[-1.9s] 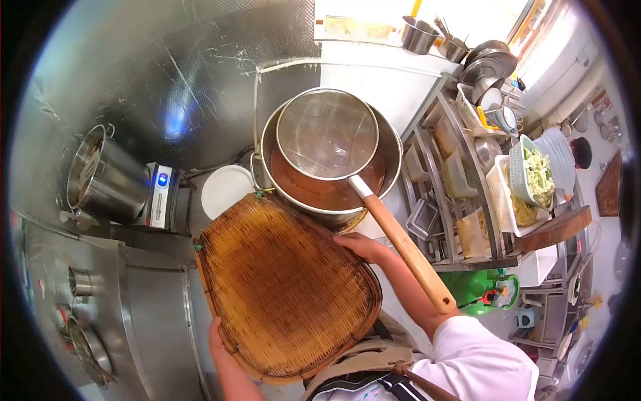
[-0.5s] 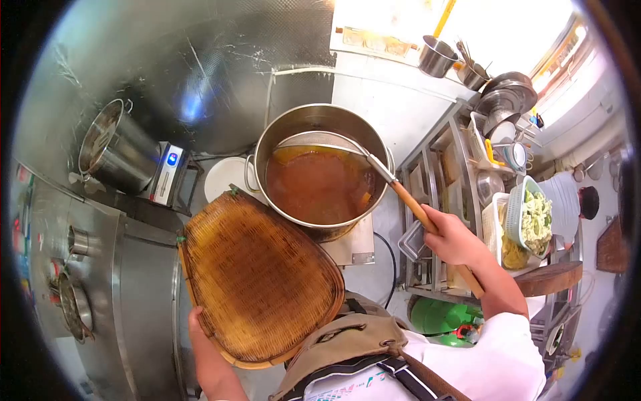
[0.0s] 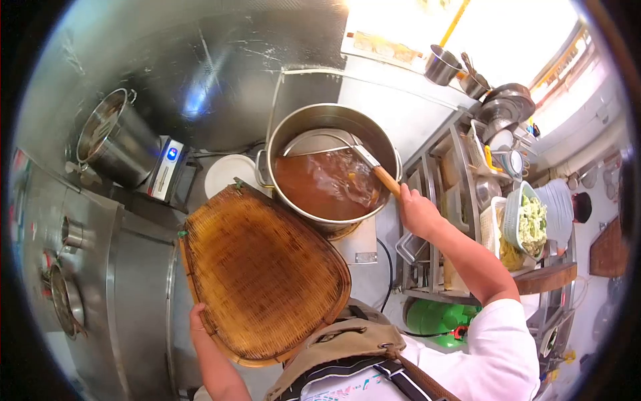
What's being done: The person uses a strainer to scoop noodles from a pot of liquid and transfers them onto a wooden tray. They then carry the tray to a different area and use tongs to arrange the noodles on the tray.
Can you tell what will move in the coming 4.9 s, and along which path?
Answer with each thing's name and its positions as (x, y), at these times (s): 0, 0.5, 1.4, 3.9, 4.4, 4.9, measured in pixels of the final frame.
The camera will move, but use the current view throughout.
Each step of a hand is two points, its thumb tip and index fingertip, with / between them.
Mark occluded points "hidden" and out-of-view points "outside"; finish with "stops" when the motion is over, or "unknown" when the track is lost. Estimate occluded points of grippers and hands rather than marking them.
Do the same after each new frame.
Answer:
woven bamboo tray: (262, 274) (249, 271) (259, 269) hidden hidden (263, 269)
mesh strainer with wooden handle: (320, 150) (315, 160) (313, 140) (330, 167) (325, 168) (330, 163)
right hand: (409, 207)/(407, 185) (431, 225)/(425, 207) (425, 197)/(417, 163) (399, 210)/(404, 213) (402, 212)/(401, 222) (386, 206)/(390, 213)

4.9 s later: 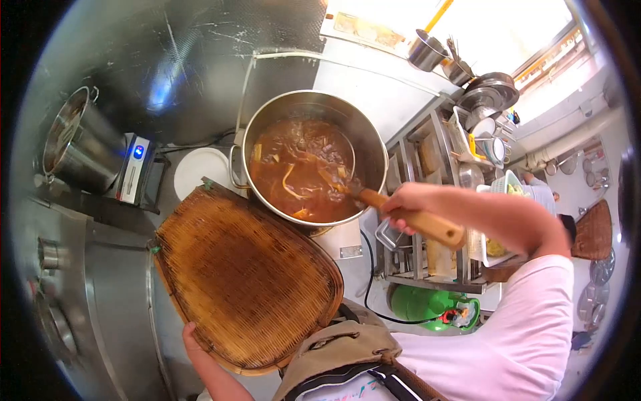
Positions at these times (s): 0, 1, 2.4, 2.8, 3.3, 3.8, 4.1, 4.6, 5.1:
mesh strainer with wooden handle: (316, 160) (333, 154) (290, 169) (297, 165) (301, 173) (304, 177) (305, 165) (317, 160) (312, 164)
bunch of flat noodles: hidden (315, 168) (291, 180) (299, 173) (300, 181) (297, 180) (297, 180) (302, 170) (308, 175)
right hand: (383, 209)/(388, 216) (426, 213)/(429, 216) (369, 224)/(362, 230) (413, 220)/(403, 227) (375, 224)/(367, 232) (400, 215)/(388, 231) (376, 219)/(376, 226) (420, 207)/(412, 214) (373, 212)/(372, 219)

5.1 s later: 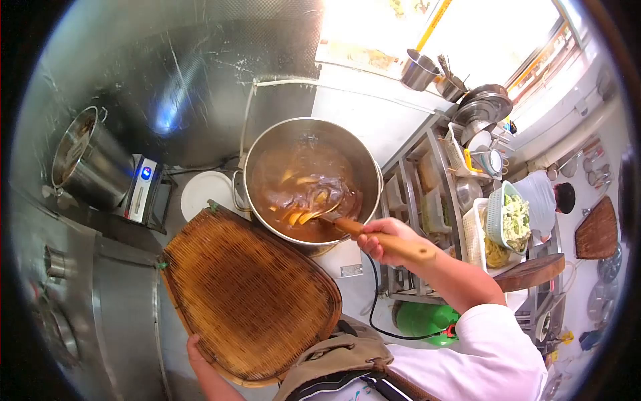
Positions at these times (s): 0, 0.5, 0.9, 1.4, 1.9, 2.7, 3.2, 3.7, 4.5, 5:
mesh strainer with wooden handle: (306, 187) (315, 175) (305, 192) (304, 185) (306, 180) (307, 182) (296, 187) (311, 183) (295, 193) (309, 189)
bunch of flat noodles: (302, 197) (305, 184) (297, 196) (300, 182) (293, 195) (293, 190) (287, 187) (303, 185) (295, 190) (305, 189)
left hand: (196, 336)/(202, 331) (194, 334)/(200, 329) (193, 333)/(199, 327) (191, 331)/(197, 325) (190, 328)/(196, 323) stops
right hand: (363, 230)/(362, 237) (413, 228)/(408, 231) (378, 230)/(375, 239) (397, 226)/(404, 225) (397, 218)/(408, 225) (400, 221)/(408, 228) (388, 237)/(392, 246) (397, 258)/(402, 266) (390, 242)/(396, 250) (407, 223)/(418, 229)

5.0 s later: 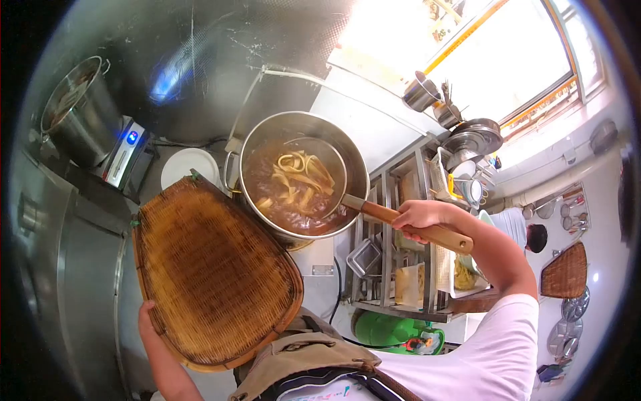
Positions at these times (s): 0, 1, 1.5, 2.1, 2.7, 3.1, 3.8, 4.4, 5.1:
mesh strainer with wooden handle: (303, 178) (302, 174) (287, 176) (312, 179) (326, 185) (343, 191) (340, 185) (323, 218) (333, 224)
bunch of flat noodles: (299, 177) (292, 176) (287, 181) (304, 183) (324, 196) (336, 204) (337, 200) (323, 221) (333, 224)
left hand: (151, 301)/(158, 296) (154, 304)/(160, 294) (152, 304)/(157, 300) (153, 304)/(159, 300) (157, 315)/(161, 307) (151, 305)/(156, 298) stops
right hand: (392, 227)/(402, 235) (390, 230)/(396, 238) (374, 247)/(377, 255) (372, 279)/(374, 287) (365, 297)/(368, 301) (350, 316)/(353, 321) (344, 316)/(342, 312) (372, 299)/(360, 302) (366, 294)/(351, 297)

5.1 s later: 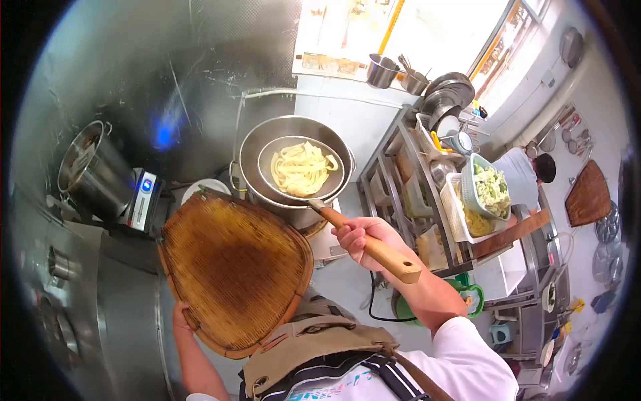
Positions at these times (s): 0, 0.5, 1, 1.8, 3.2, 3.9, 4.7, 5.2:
mesh strainer with wooden handle: (301, 168) (296, 155) (299, 153) (291, 161) (219, 255) (235, 220) (280, 150) (282, 173)
bunch of flat noodles: (301, 168) (296, 159) (298, 159) (292, 172) (234, 280) (230, 283) (236, 279) (237, 278)
left hand: (185, 302)/(191, 297) (187, 304)/(193, 297) (187, 303)/(191, 297) (185, 302)/(191, 296) (174, 294)/(187, 289) (173, 289)/(188, 284) (173, 285)/(188, 279) (173, 286)/(186, 278)
right hand: (347, 221)/(336, 227) (354, 225)/(340, 229) (358, 238)/(347, 239) (355, 256)/(341, 251) (340, 322)/(331, 302) (367, 316)/(358, 302) (341, 203)/(345, 185) (366, 203)/(362, 184)

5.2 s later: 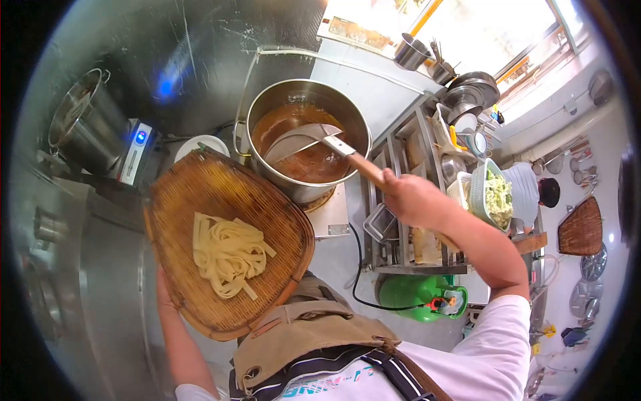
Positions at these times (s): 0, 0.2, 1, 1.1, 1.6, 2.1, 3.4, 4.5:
mesh strainer with wooden handle: (301, 146) (292, 116) (315, 130) (306, 137) (299, 131) (319, 125) (295, 132) (304, 122)
small bunch of flat noodles: hidden hidden hidden hidden (297, 151) (288, 157) (295, 138) (301, 128)
right hand: (392, 198)/(390, 174) (401, 181)/(400, 157) (396, 148)/(403, 152) (389, 154)/(396, 157) (404, 148)/(407, 157) (402, 141)/(410, 145) (395, 164)/(393, 173) (389, 182)/(376, 192)

